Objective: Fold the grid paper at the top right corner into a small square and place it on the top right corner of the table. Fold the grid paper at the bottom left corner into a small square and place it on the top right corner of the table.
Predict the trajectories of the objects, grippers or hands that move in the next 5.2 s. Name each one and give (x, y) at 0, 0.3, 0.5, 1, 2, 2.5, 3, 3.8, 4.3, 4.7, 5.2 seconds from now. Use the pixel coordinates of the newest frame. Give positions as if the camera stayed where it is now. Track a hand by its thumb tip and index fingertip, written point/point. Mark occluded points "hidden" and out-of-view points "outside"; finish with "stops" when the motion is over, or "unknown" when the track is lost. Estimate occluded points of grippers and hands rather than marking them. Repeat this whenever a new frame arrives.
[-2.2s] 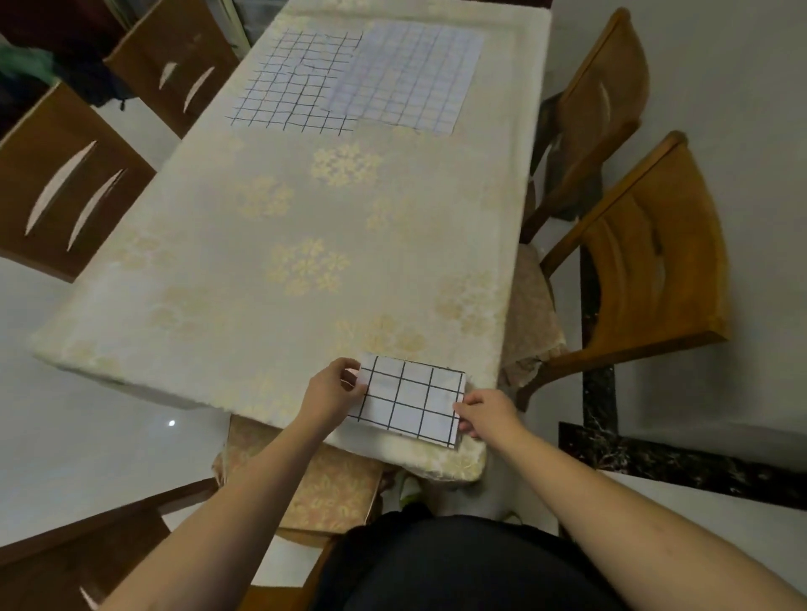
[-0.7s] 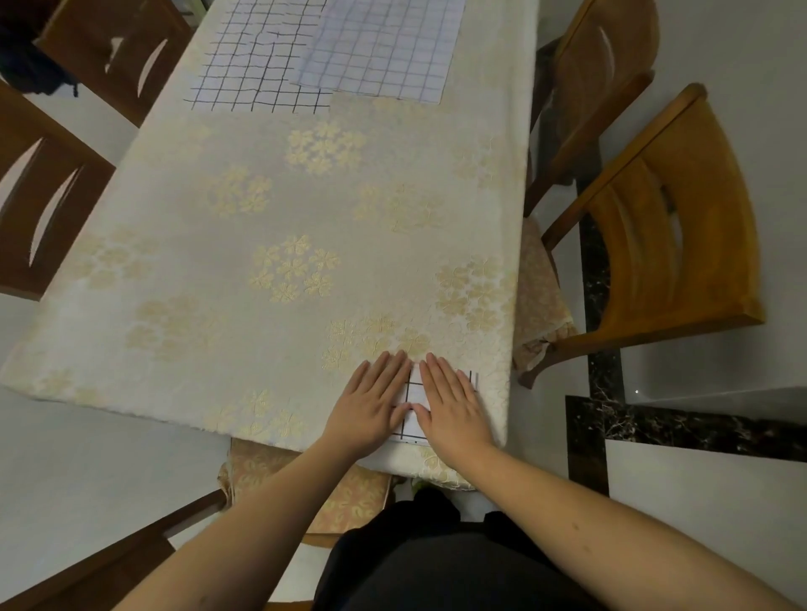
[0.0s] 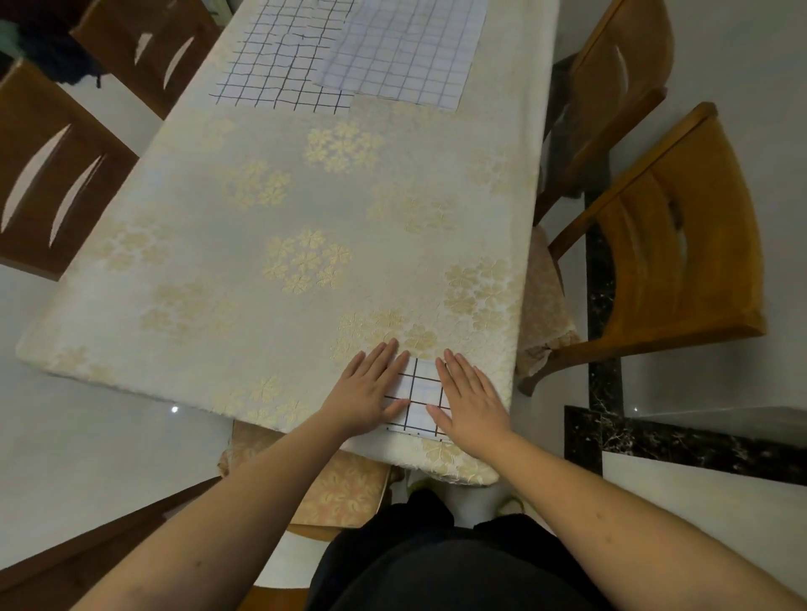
left hand: (405, 396)/(401, 348) (401, 393)/(391, 347) (406, 433)/(397, 393) (383, 576)/(358, 520) outside outside outside outside outside outside outside
right hand: (430, 401)/(442, 356) (439, 405)/(450, 360) (439, 434)/(443, 389) (417, 560)/(399, 507) outside outside outside outside outside outside outside

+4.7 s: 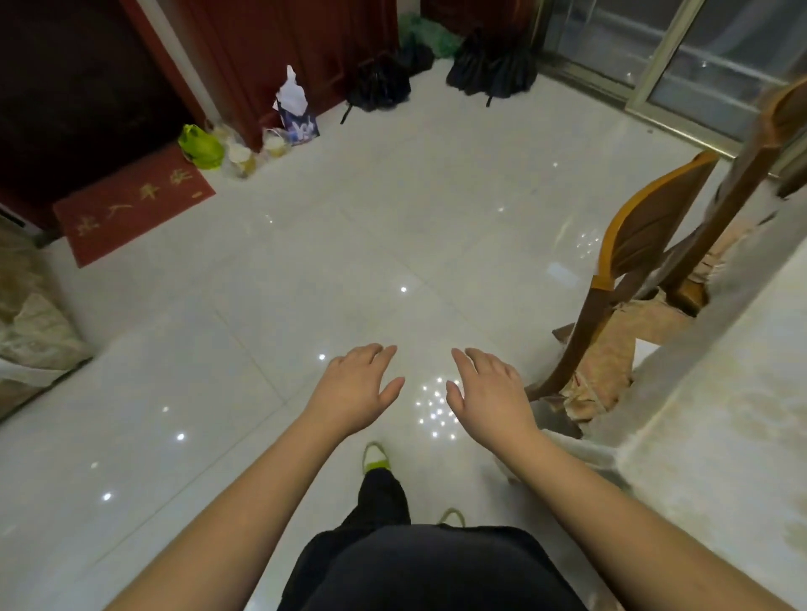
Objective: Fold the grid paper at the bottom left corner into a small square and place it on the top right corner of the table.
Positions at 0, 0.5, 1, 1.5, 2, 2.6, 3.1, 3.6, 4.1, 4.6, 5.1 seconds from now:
left hand: (399, 375)/(391, 341) (390, 257)/(392, 238) (460, 189)/(465, 174) (535, 136)/(540, 128) (573, 93)/(582, 88) (676, 68)/(688, 66) (760, 52)/(776, 52) outside outside outside outside
right hand: (451, 379)/(456, 348) (430, 260)/(444, 243) (482, 195)/(498, 182) (559, 149)/(575, 141) (597, 98)/(614, 94) (694, 70)/(711, 72) (775, 53)/(791, 58) outside outside outside outside

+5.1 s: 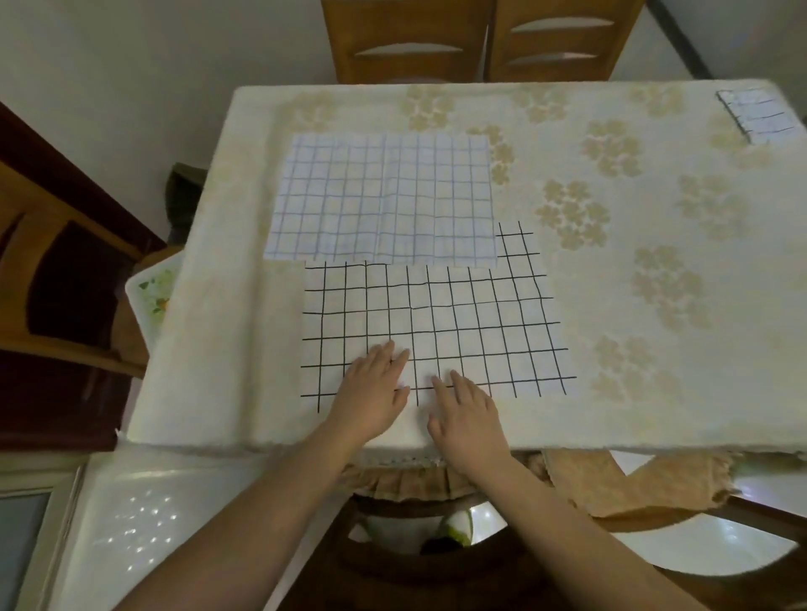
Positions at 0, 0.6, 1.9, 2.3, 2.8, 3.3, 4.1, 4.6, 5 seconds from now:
white paper with black grid: (429, 319) (432, 323) (462, 359) (457, 350) (457, 364) (464, 362) (467, 364) (468, 363) (462, 374)
left hand: (406, 383)/(404, 346) (417, 402)/(408, 363) (473, 448)/(480, 412) (448, 403)/(452, 367) (467, 421)/(453, 378) (453, 393)/(449, 373) (429, 360)/(429, 356) (427, 356)/(427, 354) (425, 342)/(426, 340)
right hand: (433, 409)/(436, 371) (431, 419)/(432, 384) (525, 441)/(526, 413) (520, 444)/(513, 421) (541, 444)/(535, 401) (549, 422)/(539, 403) (532, 402)/(531, 398) (538, 403)/(537, 399) (537, 397)/(536, 380)

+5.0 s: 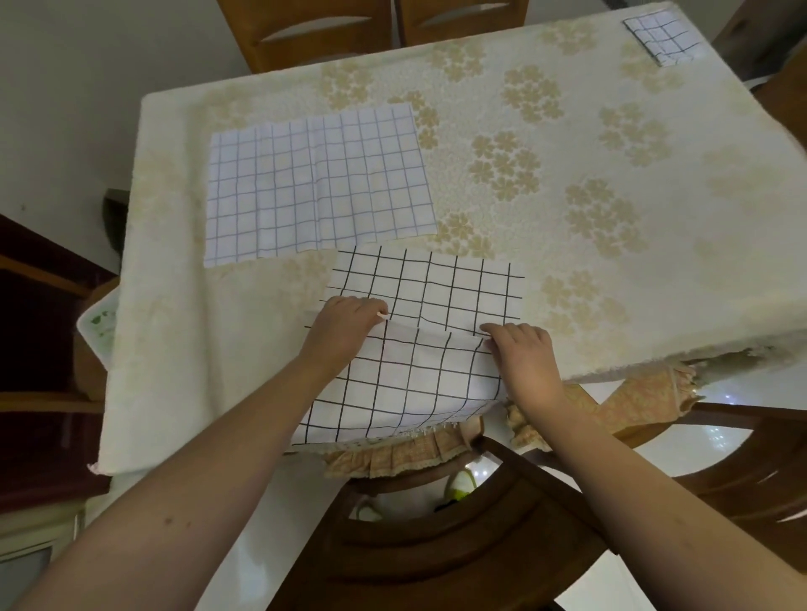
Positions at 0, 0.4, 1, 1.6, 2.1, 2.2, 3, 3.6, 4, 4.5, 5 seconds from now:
white paper with black grid: (422, 340) (413, 351) (365, 309) (331, 358) (352, 360) (352, 354) (356, 364) (352, 365) (373, 360) (403, 355) (409, 357)
left hand: (377, 316)/(378, 314) (341, 327)/(352, 316) (276, 277)/(258, 285) (211, 307)/(197, 312) (246, 295)/(253, 277) (250, 290)/(261, 274) (269, 338)/(258, 347) (264, 351)/(259, 357) (305, 325)/(303, 313) (405, 323)/(403, 321) (374, 352)/(377, 336)
right hand: (492, 345)/(488, 330) (496, 335)/(495, 334) (473, 273)/(468, 274) (426, 296)/(443, 296) (441, 299)/(444, 297) (446, 294)/(444, 291) (354, 410)/(356, 370) (350, 406)/(355, 369) (383, 399)/(376, 373) (450, 380)/(438, 362) (468, 356)/(464, 332)

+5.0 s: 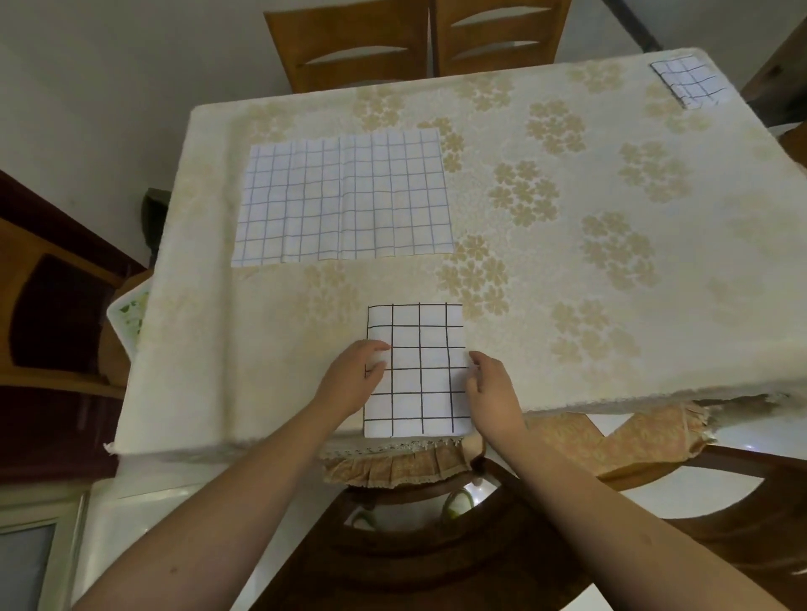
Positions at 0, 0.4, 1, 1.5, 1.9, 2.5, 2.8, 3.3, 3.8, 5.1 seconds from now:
white paper with black grid: (416, 369) (417, 370) (417, 370) (417, 370) (417, 370) (417, 370) (417, 370) (418, 369) (417, 372) (403, 307)
left hand: (383, 361)/(387, 346) (392, 389)/(393, 346) (386, 397)/(381, 340) (386, 398)/(381, 340) (386, 400)/(380, 341) (378, 430)/(382, 340) (368, 356)/(358, 333) (371, 358)/(363, 364) (365, 361)/(363, 368) (347, 291)/(350, 292)
right hand: (474, 373)/(472, 350) (425, 373)/(423, 340) (433, 372)/(440, 336) (411, 349)/(413, 318) (444, 330)/(454, 297) (448, 385)/(468, 346) (475, 368)/(477, 361) (466, 354)/(477, 379) (455, 367)/(462, 387) (459, 301)/(457, 304)

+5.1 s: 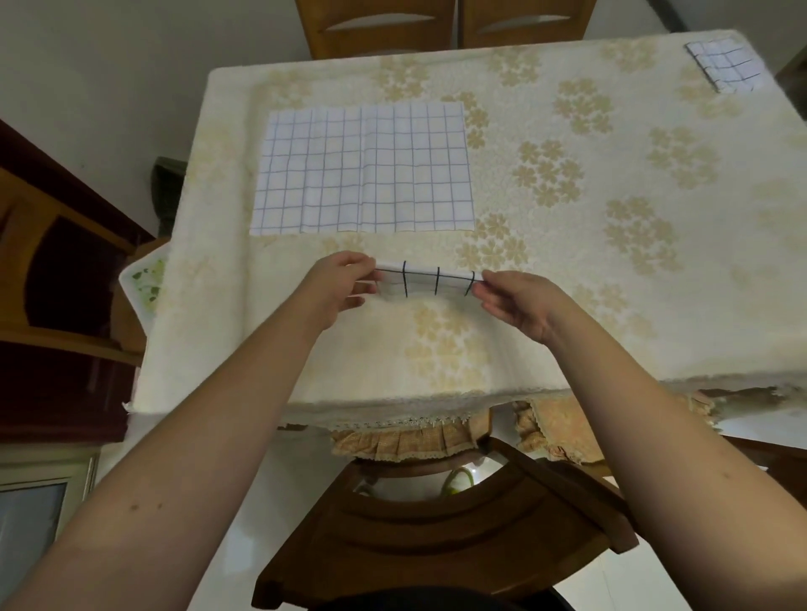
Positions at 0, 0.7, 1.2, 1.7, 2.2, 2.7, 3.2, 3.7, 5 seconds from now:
white paper with black grid: (426, 280) (429, 330) (432, 334) (436, 342) (449, 360) (463, 365) (469, 375) (472, 404) outside
left hand: (371, 261)/(373, 262) (380, 348)/(374, 352) (385, 354)/(378, 350) (391, 369)/(385, 352) (398, 351)/(394, 350) (409, 358)/(411, 349) (417, 360)/(417, 355) (415, 385)/(418, 383) outside
right hand: (483, 276)/(480, 279) (470, 352)/(473, 363) (466, 351)/(478, 358) (469, 359)/(488, 356) (477, 389)/(481, 386) (503, 370)/(500, 362) (516, 373)/(512, 380) (526, 410)/(524, 410) outside

